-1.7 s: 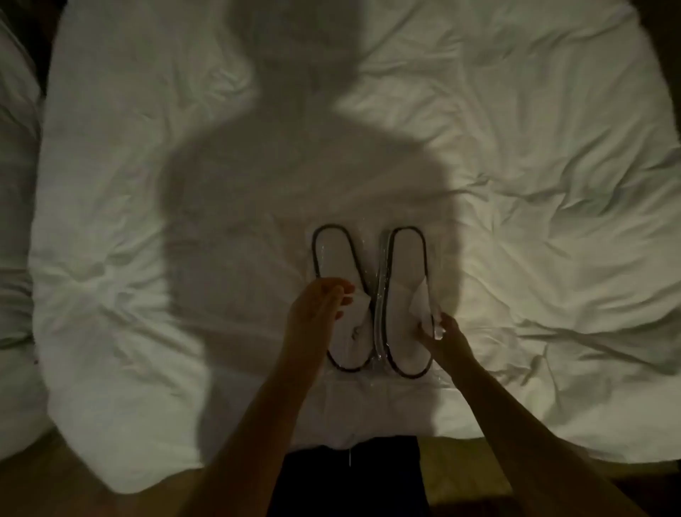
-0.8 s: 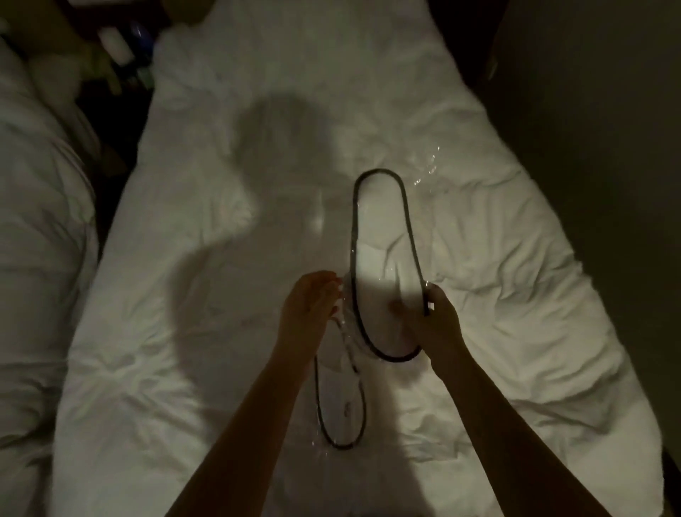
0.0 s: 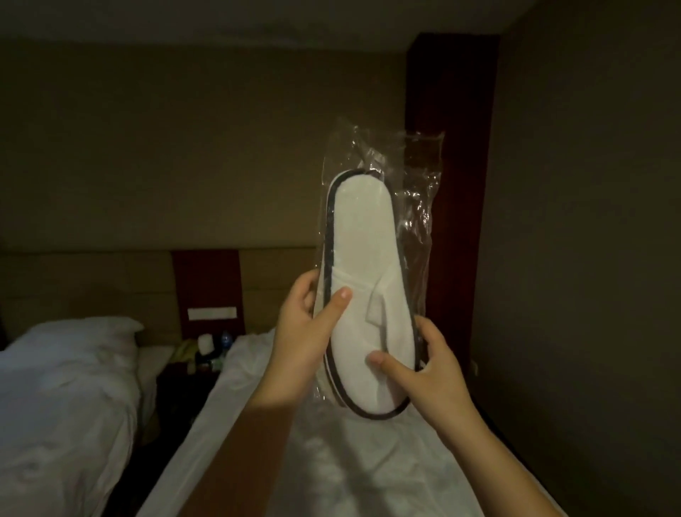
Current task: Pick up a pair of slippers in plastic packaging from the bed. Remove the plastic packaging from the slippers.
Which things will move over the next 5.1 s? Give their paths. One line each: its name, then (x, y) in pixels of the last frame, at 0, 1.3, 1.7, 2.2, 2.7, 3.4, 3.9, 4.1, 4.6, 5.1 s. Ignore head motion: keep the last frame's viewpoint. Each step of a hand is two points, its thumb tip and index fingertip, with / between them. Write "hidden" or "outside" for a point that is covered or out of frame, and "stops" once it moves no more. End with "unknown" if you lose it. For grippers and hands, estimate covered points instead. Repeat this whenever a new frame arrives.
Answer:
white slipper with dark trim: (367, 293) (326, 313) (362, 249) (392, 269) (421, 256) (385, 277) (337, 292) (345, 296) (301, 314) (372, 343)
white slipper with dark trim and logo: hidden hidden hidden hidden hidden hidden (322, 249) (326, 251) (301, 267) hidden
clear plastic slipper bag: (377, 272) (330, 297) (328, 246) (282, 286) (219, 300) (212, 328) (313, 444) (318, 459) (376, 469) (365, 493)
left hand: (348, 291)/(339, 271) (300, 321)/(286, 285) (209, 297)/(188, 273) (182, 305)/(164, 287) (131, 317)/(110, 299) (120, 364)/(141, 345) (226, 310)/(256, 311) (260, 324)/(265, 319) (264, 317)/(277, 316) (350, 340)/(359, 326)
right hand: (366, 355)/(394, 316) (343, 210)/(354, 197) (448, 189)/(446, 190) (478, 233)/(477, 234) (503, 239)/(506, 241) (463, 251)/(462, 251) (422, 256)/(421, 256) (431, 259)/(431, 258) (392, 329)/(387, 320) (384, 361)/(394, 328)

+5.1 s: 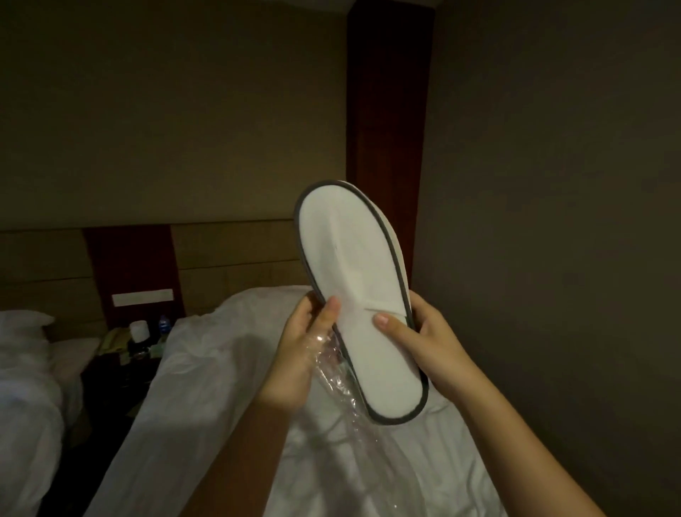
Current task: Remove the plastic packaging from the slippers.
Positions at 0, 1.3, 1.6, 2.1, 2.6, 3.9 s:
white slipper with dark trim: (360, 301) outside outside outside outside outside
clear plastic slipper bag: (367, 432) outside outside outside outside outside
left hand: (343, 299)/(344, 286) outside outside outside outside outside
right hand: (375, 315)/(376, 286) outside outside outside outside outside

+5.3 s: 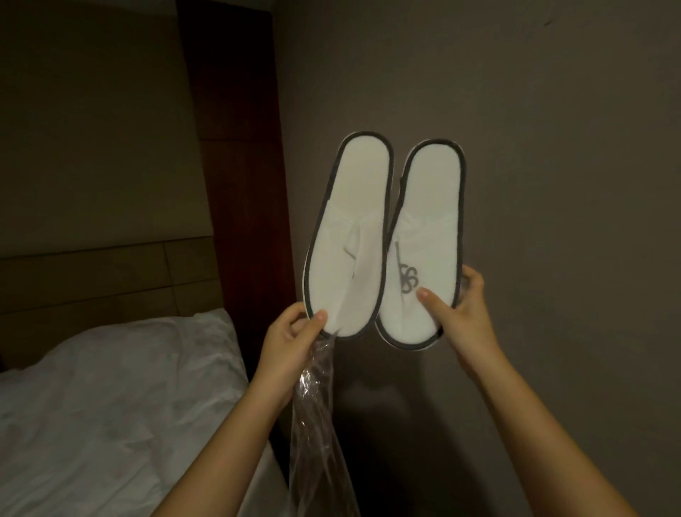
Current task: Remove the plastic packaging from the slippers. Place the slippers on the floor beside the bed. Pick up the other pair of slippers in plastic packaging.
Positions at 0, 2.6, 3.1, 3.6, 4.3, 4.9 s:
white slipper with dark trim: (349, 235) hidden hidden outside hidden hidden
white slipper with dark trim and logo: (424, 245) hidden hidden outside hidden hidden
clear plastic slipper bag: (317, 437) hidden hidden outside (332, 401) (289, 286)

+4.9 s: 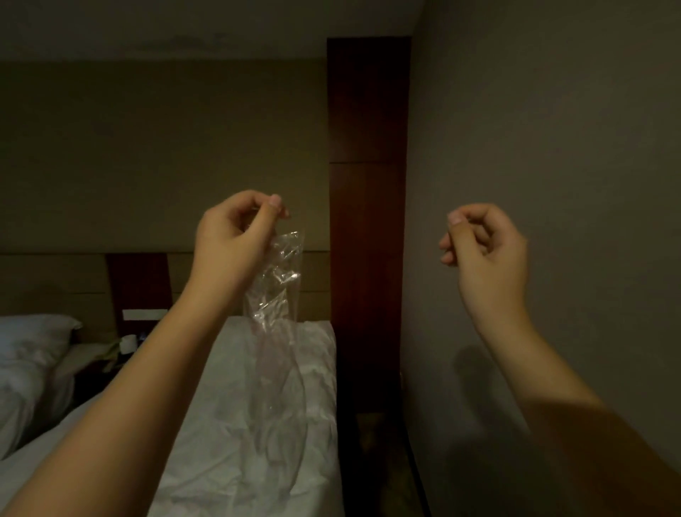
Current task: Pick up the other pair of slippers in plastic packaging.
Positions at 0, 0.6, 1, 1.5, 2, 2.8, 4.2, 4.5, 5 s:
clear plastic slipper bag: (275, 368) (103, 422) hidden hidden outside outside hidden hidden hidden
left hand: (276, 195)/(289, 215) (161, 202)/(178, 231) outside outside outside outside outside outside outside
right hand: (456, 213)/(448, 220) (380, 207)/(369, 209) (172, 256)/(168, 262) outside outside outside outside outside outside

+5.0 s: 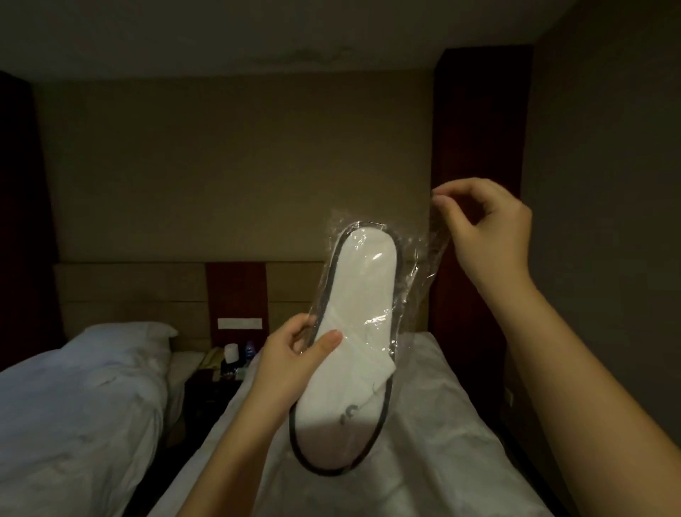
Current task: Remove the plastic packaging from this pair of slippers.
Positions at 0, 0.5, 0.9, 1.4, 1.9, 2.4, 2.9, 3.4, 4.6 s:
white slipper with dark trim and logo: (348, 348) (362, 361) (359, 369) (363, 385) (365, 291) (354, 307) (403, 288) (379, 307) (403, 337)
clear plastic slipper bag: (356, 336) (368, 346) (365, 355) (359, 373) (363, 289) (343, 301) (279, 299) (261, 322) (261, 343)
left hand: (337, 335)/(333, 322) (345, 350)/(341, 337) (340, 363)/(334, 348) (343, 369)/(333, 352) (244, 307)/(236, 304) (226, 306)/(235, 303) (170, 326)/(177, 319) (146, 344)/(131, 315) (141, 361)/(144, 338)
right hand: (438, 195)/(434, 191) (448, 225)/(439, 209) (410, 266)/(406, 258) (393, 303)/(389, 292) (448, 267)/(442, 265) (423, 301)/(418, 287) (467, 277)/(470, 265) (438, 292)/(438, 279) (458, 315)/(466, 301)

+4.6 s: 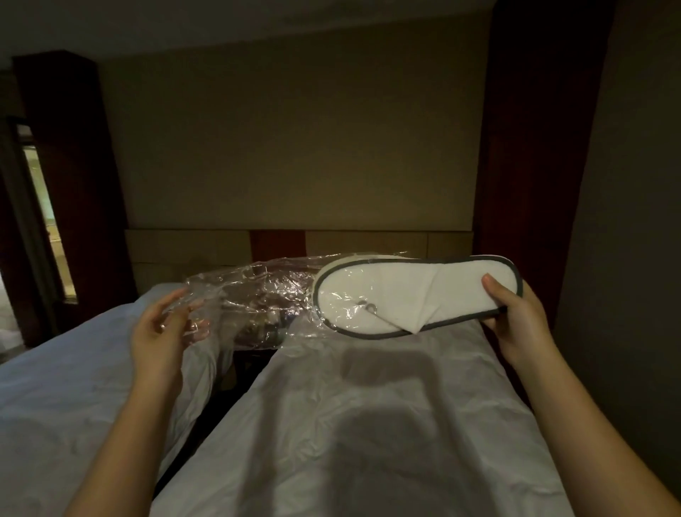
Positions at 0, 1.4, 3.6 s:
white slipper with dark trim and logo: (417, 295) (391, 293) outside
clear plastic slipper bag: (287, 298) (324, 338) outside
left hand: (184, 305)/(185, 286) (282, 313)/(283, 299) outside
right hand: (480, 278)/(490, 265) (460, 280)/(474, 269) outside

